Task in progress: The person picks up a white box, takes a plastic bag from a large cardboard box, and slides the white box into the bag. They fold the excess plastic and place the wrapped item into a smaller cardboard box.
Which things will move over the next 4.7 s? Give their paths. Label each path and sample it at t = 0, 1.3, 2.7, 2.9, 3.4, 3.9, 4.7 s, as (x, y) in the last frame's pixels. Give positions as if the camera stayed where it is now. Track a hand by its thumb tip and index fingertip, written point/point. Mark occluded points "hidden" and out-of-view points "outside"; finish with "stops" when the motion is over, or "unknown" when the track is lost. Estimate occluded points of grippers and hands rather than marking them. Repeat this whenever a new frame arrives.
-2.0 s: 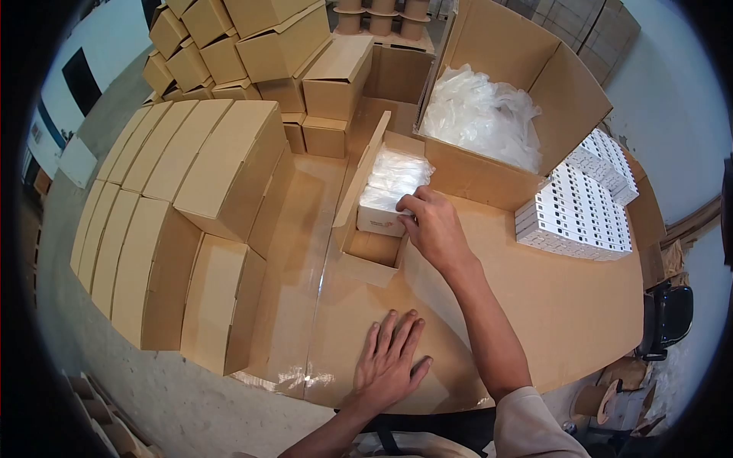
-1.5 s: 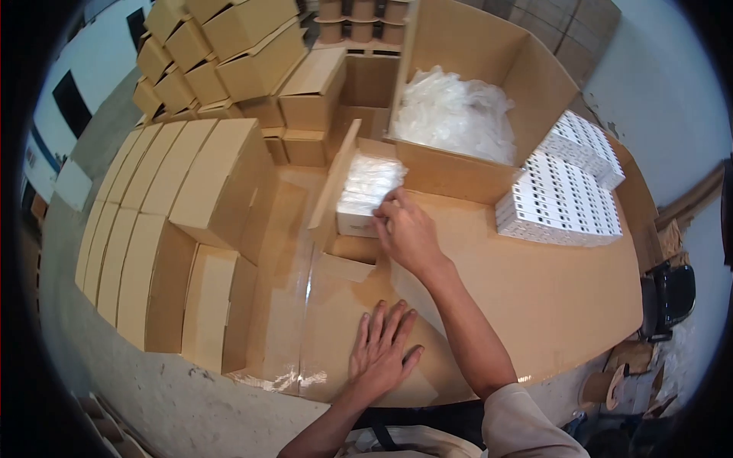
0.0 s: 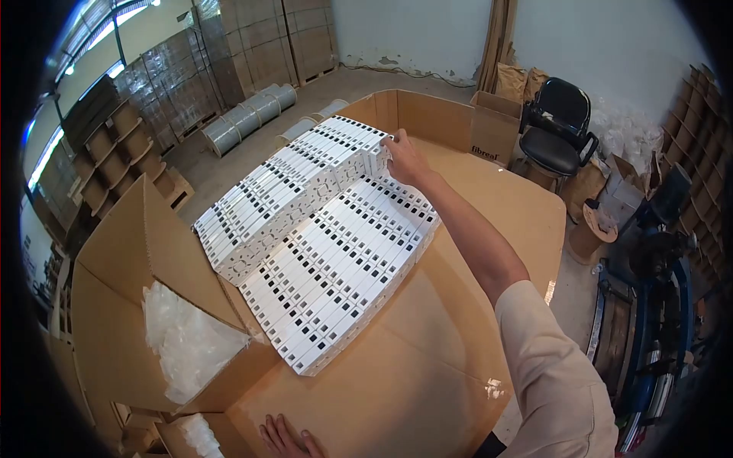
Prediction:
small white box with red logo: (379, 158) (346, 281) (269, 427) (264, 421) (274, 422) stops
left hand: (306, 433)/(281, 418) (299, 437)/(276, 425) (261, 434)/(258, 421) (267, 432)/(250, 420) (274, 431)/(258, 422) (276, 431)/(261, 423) (267, 437)/(246, 430)
right hand: (395, 161)/(382, 142) (361, 267)/(358, 247) (293, 425)/(281, 415) (293, 422)/(280, 405) (298, 416)/(290, 401) (301, 415)/(292, 401) (307, 416)/(290, 400)

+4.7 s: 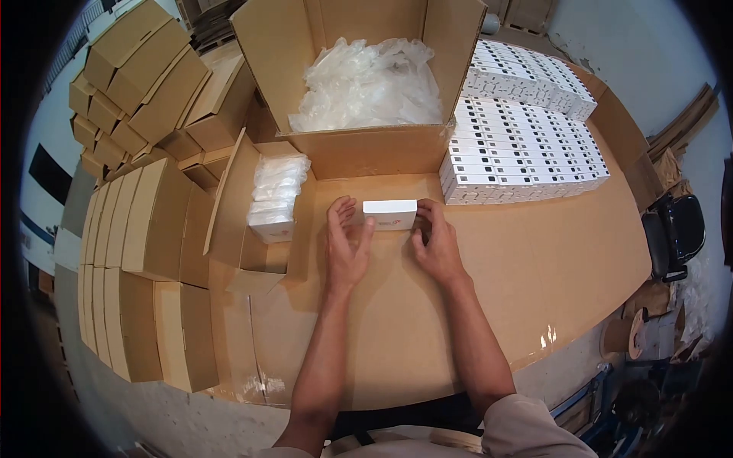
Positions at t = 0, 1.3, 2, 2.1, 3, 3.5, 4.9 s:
clear plastic bag: hidden hidden hidden hidden (367, 52) (369, 155) (382, 249)
left hand: (368, 219)/(350, 199) (417, 85)/(397, 63) (410, 79)/(386, 78) (410, 69)/(386, 76) (381, 53)/(368, 58) (379, 165)/(370, 157) (358, 230)/(363, 236)
right hand: (418, 231)/(420, 204) (420, 226)/(424, 202) (421, 226)/(425, 203) (421, 226)/(425, 203) (423, 227)/(427, 204) (431, 226)/(438, 210) (411, 246)/(413, 244)

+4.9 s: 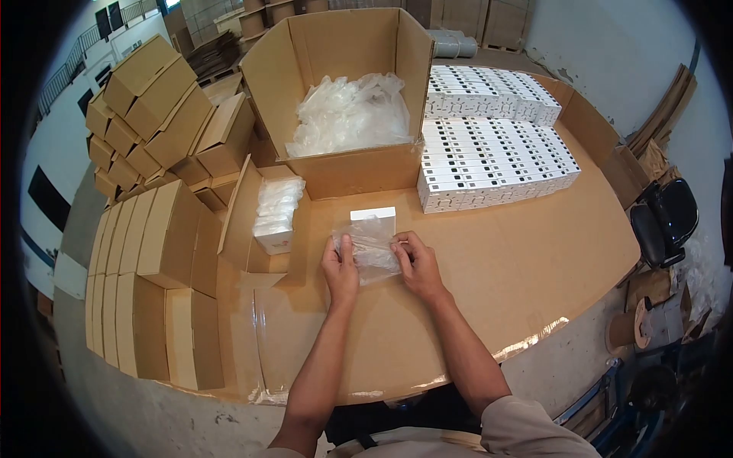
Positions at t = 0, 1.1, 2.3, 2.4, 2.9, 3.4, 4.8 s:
clear plastic bag: (369, 251) (377, 257) (396, 244) (401, 243) (369, 261) (380, 262) (367, 264)
left hand: (347, 236)/(352, 242) (355, 236)/(357, 240) (371, 259)/(371, 252) (367, 258)/(369, 251) (334, 239)/(343, 246) (385, 255)/(364, 240) (385, 261)/(373, 252)
right hand: (393, 245)/(395, 244) (397, 239)/(399, 248) (425, 230)/(422, 238) (428, 229)/(425, 237) (390, 245)/(393, 251) (397, 238)/(400, 233) (378, 260)/(374, 249)

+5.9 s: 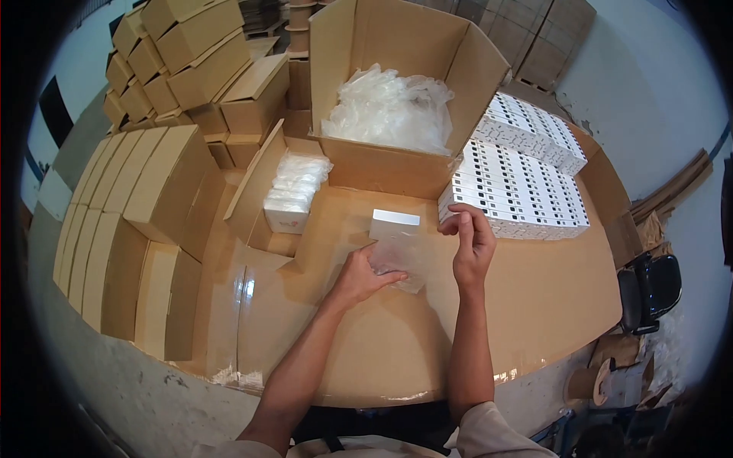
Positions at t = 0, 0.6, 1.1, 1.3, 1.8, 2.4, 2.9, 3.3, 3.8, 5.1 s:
small white box with red logo: (394, 224) (397, 221) (443, 197) (436, 203) (424, 216) (413, 235) (401, 234) (398, 234) (395, 249) (391, 243)
clear plastic bag: (397, 261) (392, 252) (397, 255) (398, 259) (396, 259) (395, 261) (393, 259) (393, 260) (393, 261) (390, 247)
left hand: (404, 276)/(397, 253) (399, 269)/(389, 251) (403, 271)/(391, 254) (405, 274)/(394, 254) (401, 271)/(390, 254) (402, 271)/(392, 250) (388, 246)/(384, 242) (385, 243)/(383, 242) (382, 240)/(384, 239) (381, 235)/(377, 221)
right hand: (458, 215)/(449, 209) (414, 232)/(414, 213) (456, 218)/(467, 214) (453, 221)/(462, 219) (446, 226)/(456, 221) (436, 232)/(443, 223) (421, 237)/(429, 218) (410, 252)/(419, 215) (411, 247)/(413, 230) (398, 252)/(400, 234)

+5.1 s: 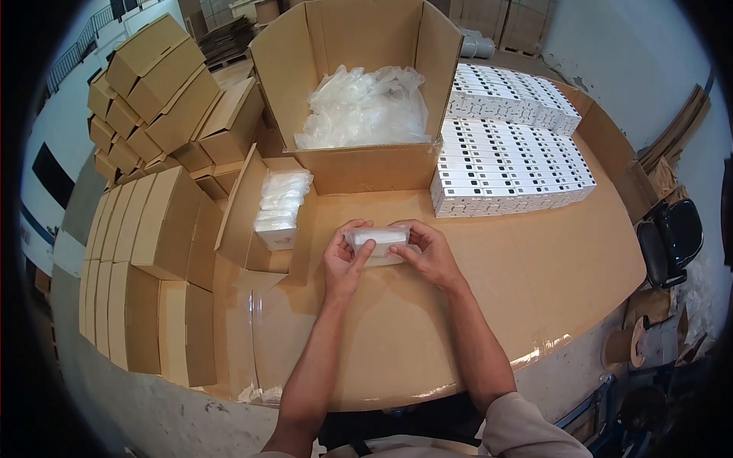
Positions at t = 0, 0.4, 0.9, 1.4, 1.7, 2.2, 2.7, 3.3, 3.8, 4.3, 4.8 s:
left hand: (368, 236)/(363, 223) (373, 241)/(371, 239) (364, 237)/(356, 246) (364, 236)/(355, 245) (364, 236)/(356, 243) (365, 236)/(356, 241) (366, 241)/(344, 232) (383, 250)/(371, 234) (381, 249)/(367, 232) (381, 266)/(354, 234) (361, 354)/(346, 325)
right hand: (390, 250)/(389, 231) (397, 241)/(400, 246) (398, 238)/(410, 244) (407, 238)/(409, 232) (398, 260)/(387, 246) (394, 256)/(389, 241) (400, 247)/(399, 235) (403, 252)/(401, 240) (404, 252)/(399, 229) (407, 249)/(403, 233) (391, 246)/(390, 228)

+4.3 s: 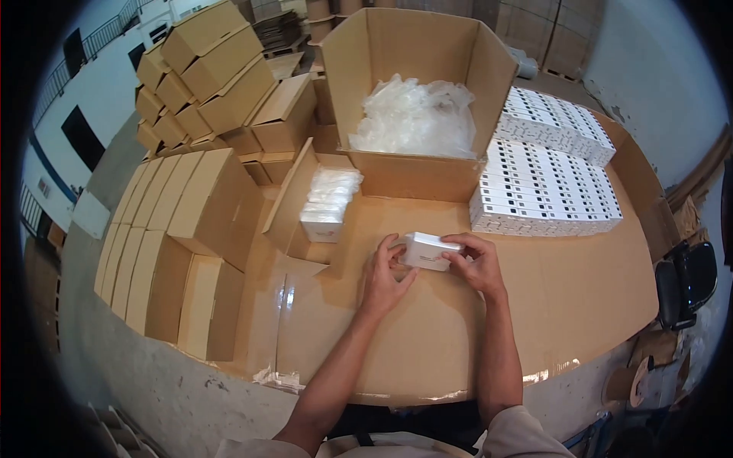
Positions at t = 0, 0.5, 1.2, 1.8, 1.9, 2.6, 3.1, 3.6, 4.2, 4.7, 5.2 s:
small white box with red logo: (429, 252) (416, 244) (326, 218) (313, 230) stops
clear plastic bag: (427, 252) (413, 245) (324, 218) (313, 229) stops
small white box: (604, 156) (604, 156) (604, 156) (604, 156) (604, 156) (604, 156) (604, 156) (604, 156) (605, 155) (609, 167) (590, 187)
left hand: (416, 270)/(395, 236) (385, 350)/(376, 321) (378, 358)/(371, 329) (375, 357)/(370, 330) (375, 357)/(370, 330) (397, 336)/(390, 307) (432, 267)/(428, 241) (439, 251)/(434, 228) stops
right hand: (444, 256)/(443, 241) (430, 251)/(431, 235) (346, 229)/(344, 216) (331, 230)/(323, 221) (330, 231)/(326, 223) (343, 250)/(334, 224) (507, 262)/(501, 253) (598, 175)/(603, 155) (609, 166)/(613, 150) (617, 171)/(617, 161) (596, 191)/(601, 179)

